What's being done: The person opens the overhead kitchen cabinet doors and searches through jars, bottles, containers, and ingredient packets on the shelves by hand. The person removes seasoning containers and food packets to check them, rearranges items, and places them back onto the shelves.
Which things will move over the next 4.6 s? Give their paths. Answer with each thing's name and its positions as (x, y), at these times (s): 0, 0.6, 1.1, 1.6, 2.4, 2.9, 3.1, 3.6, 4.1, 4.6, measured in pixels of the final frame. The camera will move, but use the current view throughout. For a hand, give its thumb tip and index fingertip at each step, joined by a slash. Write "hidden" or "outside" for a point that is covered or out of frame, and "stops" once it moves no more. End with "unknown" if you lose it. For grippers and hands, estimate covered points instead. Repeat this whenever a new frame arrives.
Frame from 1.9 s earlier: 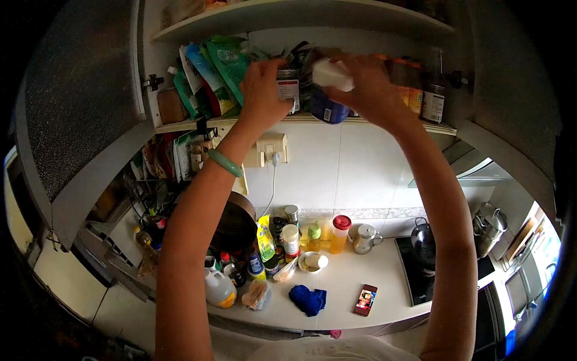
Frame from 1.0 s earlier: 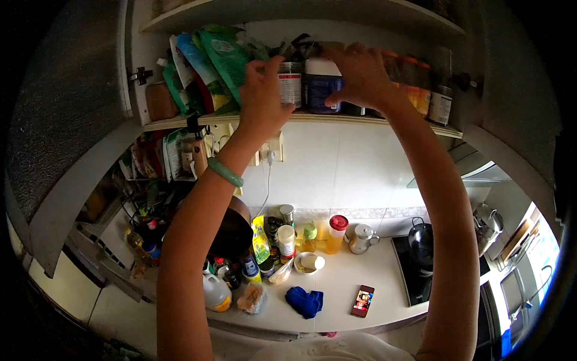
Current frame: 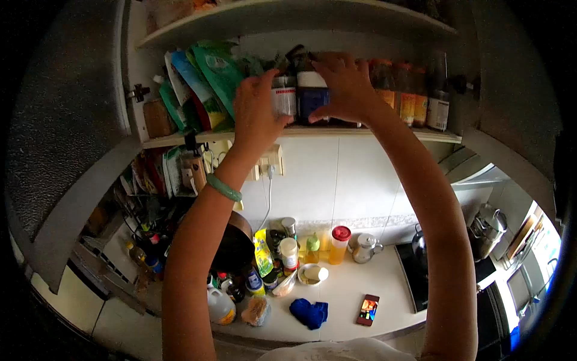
dark red seasoning packets: (298, 58) (298, 58) (298, 58) (298, 58) (298, 58) (308, 69) (312, 68) (302, 68) (306, 67) (303, 58)
left hand: (286, 116)/(274, 72) (289, 127)/(282, 92) (306, 288)/(320, 279) (306, 173)/(326, 146) (295, 46)/(297, 38) (316, 52)/(309, 52) (317, 52)/(311, 49) (304, 55)/(298, 53) (296, 56)/(296, 47) (290, 44)/(287, 40)
right hand: (318, 112)/(316, 59) (321, 107)/(325, 53) (353, 222)/(359, 205) (424, 215)/(435, 185) (513, 209)/(525, 198) (538, 213)/(541, 200) (539, 226)/(540, 212) stops

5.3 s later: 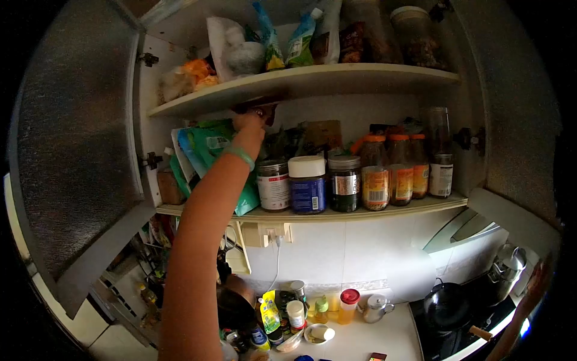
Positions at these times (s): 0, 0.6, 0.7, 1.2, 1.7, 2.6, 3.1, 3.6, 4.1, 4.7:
dark red seasoning packets: (261, 110) (258, 173) (259, 222) (315, 221) (339, 223) (369, 244) (358, 249) (412, 175) (360, 30) (346, 34)
left hand: (253, 107)/(253, 112) (235, 121)/(247, 109) (253, 170)/(272, 160) (292, 185)/(302, 166) (295, 221)/(322, 214) (344, 259)/(353, 238) (329, 249)/(338, 234) (359, 170)/(367, 159) (256, 313)/(231, 261) (200, 314)/(179, 282)

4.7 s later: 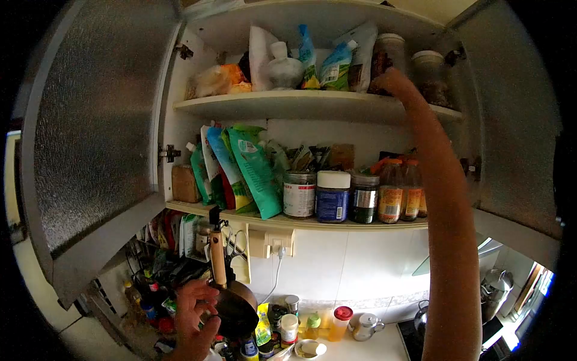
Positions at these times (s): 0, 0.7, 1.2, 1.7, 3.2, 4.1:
dark red seasoning packets: (381, 69) (369, 81) (364, 83) (364, 83) hidden hidden
left frosted cabinet door: (99, 140) (99, 140) (99, 140) (99, 140) (103, 273) (186, 212)
right frosted cabinet door: (518, 158) (518, 158) (518, 158) (518, 158) (497, 252) (411, 238)
left hand: (224, 313)/(199, 280) (237, 265)/(234, 248) (274, 203)/(250, 173) (273, 202)/(255, 169) (109, 309)/(91, 293) (287, 250)/(302, 232)
right hand: (374, 84)/(385, 86) (370, 84)/(378, 75) (307, 213)/(314, 202) (352, 195)/(359, 191) (532, 268)/(543, 252) (375, 261)/(365, 230)

